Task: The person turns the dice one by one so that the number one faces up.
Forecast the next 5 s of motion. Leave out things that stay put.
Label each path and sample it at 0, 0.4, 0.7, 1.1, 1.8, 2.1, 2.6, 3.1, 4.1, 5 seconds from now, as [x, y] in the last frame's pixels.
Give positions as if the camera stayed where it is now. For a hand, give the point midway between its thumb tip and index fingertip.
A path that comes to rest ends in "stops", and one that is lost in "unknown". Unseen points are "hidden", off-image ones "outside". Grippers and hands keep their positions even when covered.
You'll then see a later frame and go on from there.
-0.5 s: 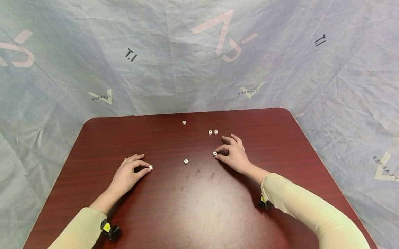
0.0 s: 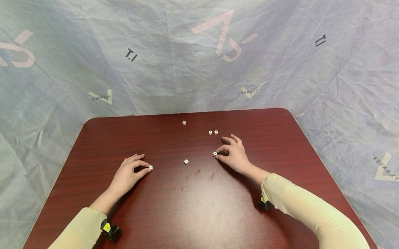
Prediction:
small white die: [215, 154] [215, 154] [215, 154] [216, 153] [225, 134] [228, 127] [226, 126] [222, 131] stops
right hand: [217, 156] [216, 155] [217, 156] [217, 155] [227, 136] [229, 129] [228, 128] [225, 132] [223, 133] [228, 125]

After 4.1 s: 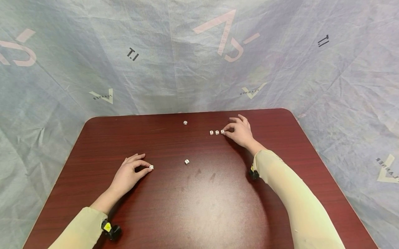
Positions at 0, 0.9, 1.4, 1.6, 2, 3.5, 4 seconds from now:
right hand: [224, 133] [229, 125] [231, 127] [230, 129] [223, 137] [189, 162] [187, 163]

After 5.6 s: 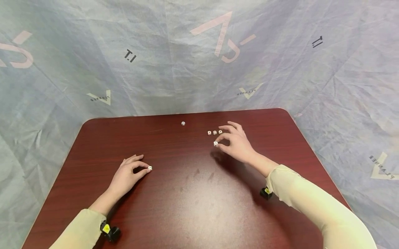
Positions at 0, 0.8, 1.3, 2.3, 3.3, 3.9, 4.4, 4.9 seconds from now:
small white die: [216, 143] [219, 151] [218, 153] [217, 155] [217, 155] [216, 151] [214, 146] [214, 143]
right hand: [217, 145] [220, 153] [219, 155] [219, 155] [218, 156] [218, 153] [216, 147] [216, 145]

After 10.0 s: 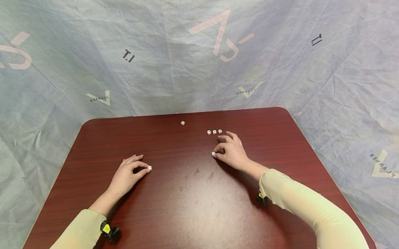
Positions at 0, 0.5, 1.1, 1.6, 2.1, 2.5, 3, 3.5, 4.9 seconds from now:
small white die: [213, 154] [213, 153] [213, 154] [211, 150] [212, 145] [214, 146] [213, 151] [213, 152] [216, 153]
right hand: [215, 155] [215, 155] [215, 156] [213, 152] [213, 146] [215, 147] [216, 153] stops

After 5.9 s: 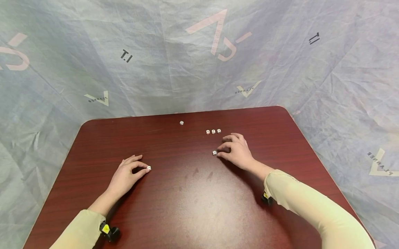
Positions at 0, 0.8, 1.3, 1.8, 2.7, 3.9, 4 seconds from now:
small white die: [214, 153] [215, 152] [215, 153] [214, 153] [211, 144] [210, 153] [210, 154]
right hand: [218, 153] [216, 154] [216, 154] [216, 154] [212, 145] [212, 154] [212, 155]

